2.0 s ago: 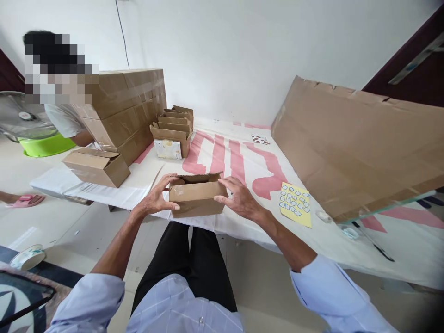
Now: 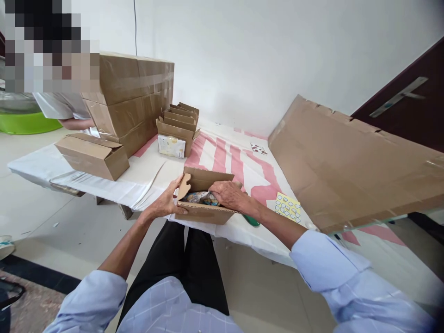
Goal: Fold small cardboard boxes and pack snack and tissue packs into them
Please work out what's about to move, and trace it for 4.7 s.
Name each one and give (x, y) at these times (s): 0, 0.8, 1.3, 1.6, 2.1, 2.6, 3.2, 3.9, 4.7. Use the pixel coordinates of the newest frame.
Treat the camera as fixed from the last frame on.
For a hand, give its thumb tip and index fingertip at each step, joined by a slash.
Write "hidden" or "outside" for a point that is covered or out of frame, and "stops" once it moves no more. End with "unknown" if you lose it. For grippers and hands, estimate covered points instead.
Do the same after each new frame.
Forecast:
small cardboard box: (205, 197) (211, 166) (218, 177) stops
colorful printed packet: (201, 198) (239, 186) (210, 203) (198, 200) (188, 192) (183, 173) (179, 197) (188, 163) (177, 192)
left hand: (189, 211)/(184, 172) (193, 177)/(190, 148) (198, 204)/(198, 198) (188, 203)/(181, 187) (172, 197)/(166, 177) (168, 188)/(163, 168) (171, 201)/(164, 190) (169, 173)/(163, 150) (163, 197)/(157, 187)
right hand: (215, 191)/(212, 196) (269, 173)/(256, 175) (230, 201)/(225, 192) (213, 203)/(216, 189) (202, 205)/(205, 196) (202, 175)/(201, 173) (193, 193)/(195, 196) (214, 165)/(209, 160) (203, 190)/(200, 186)

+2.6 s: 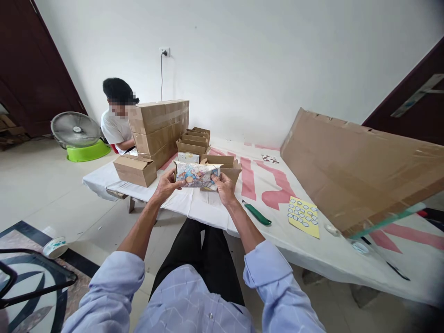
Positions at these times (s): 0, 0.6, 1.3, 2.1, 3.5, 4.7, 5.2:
small cardboard box: (223, 170) (223, 170) (223, 170) (223, 170) (185, 163) (195, 147) (195, 147)
colorful printed packet: (198, 175) (195, 197) (201, 167) (193, 190) (181, 182) (183, 174) (192, 163)
left hand: (187, 184)/(183, 172) (189, 200)/(184, 194) (188, 172)/(183, 160) (184, 193)/(179, 187) (174, 183)/(171, 178) (188, 178)/(183, 172) (196, 167)/(190, 161)
right hand: (211, 175)/(211, 176) (207, 194)/(208, 198) (219, 166)/(217, 165) (213, 187)/(211, 187) (195, 163)/(193, 157) (259, 220)/(259, 215) (260, 221)/(260, 214)

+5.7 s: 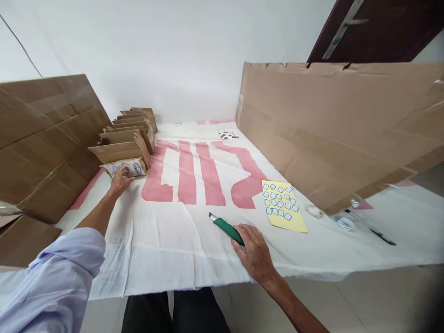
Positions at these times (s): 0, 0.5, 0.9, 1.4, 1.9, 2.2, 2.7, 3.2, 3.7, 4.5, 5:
colorful printed packet: (125, 168) (117, 174) stops
small taped cardboard box: (24, 240) (44, 228) (64, 223) (66, 223) (153, 229) (157, 227) (163, 227) stops
green utility knife: (227, 228) (224, 230) (224, 229) (223, 228) (223, 230) (223, 230) (204, 214) (92, 255) (104, 245) (203, 219) (132, 240)
left hand: (141, 171)/(132, 169) (66, 220)/(65, 208) (12, 236)/(18, 214) (32, 251)/(62, 206) (145, 260)/(143, 216) (79, 265)/(85, 240) (89, 271)/(93, 251) (96, 271)/(100, 250) (101, 264)/(101, 248) stops
right hand: (236, 237)/(232, 227) (231, 235)/(228, 225) (230, 233)/(230, 224) (231, 233)/(230, 224) (230, 235)/(230, 226) (230, 235)/(229, 225) (218, 216)/(217, 213) (129, 229)/(143, 231) (129, 225)/(141, 226) (212, 212)/(213, 211) (146, 226)/(149, 223)

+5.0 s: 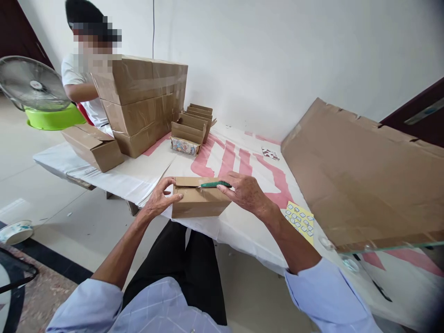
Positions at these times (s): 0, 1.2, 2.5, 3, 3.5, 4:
green utility knife: (215, 185) (246, 223) stops
left hand: (181, 194)/(177, 187) (186, 196)/(185, 188) (186, 198)/(186, 192) (186, 199)/(186, 192) (186, 204)/(187, 196) (186, 208)/(187, 200)
right hand: (220, 183)/(217, 183) (223, 190)/(221, 179) (212, 172)/(213, 177) (225, 166)/(225, 172) (227, 170)/(225, 174) (217, 181)/(215, 187)

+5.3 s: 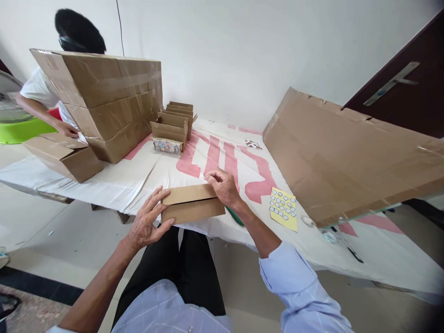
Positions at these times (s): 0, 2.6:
small taped cardboard box: (193, 203) (186, 198)
left hand: (172, 217)/(172, 209) (166, 201)/(165, 196)
right hand: (207, 175)/(206, 181) (308, 222)/(302, 221)

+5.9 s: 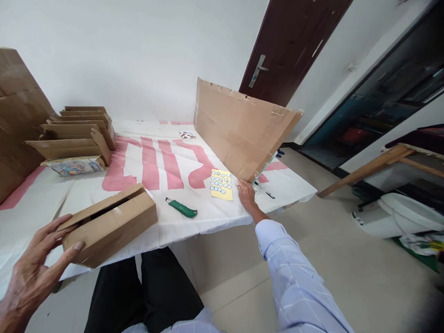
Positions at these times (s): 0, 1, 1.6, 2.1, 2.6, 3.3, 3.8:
left hand: (79, 241)/(82, 228) (85, 246)/(85, 230) (80, 252)/(86, 236) (79, 244)/(85, 232) (80, 246)/(86, 234) (81, 244)/(87, 229) (84, 245)/(88, 228)
right hand: (240, 185)/(237, 183) (135, 210)/(130, 197) (133, 217)/(131, 207) (118, 208)/(114, 215) (117, 202)/(121, 202) (119, 199)/(120, 207) (123, 195)/(120, 198)

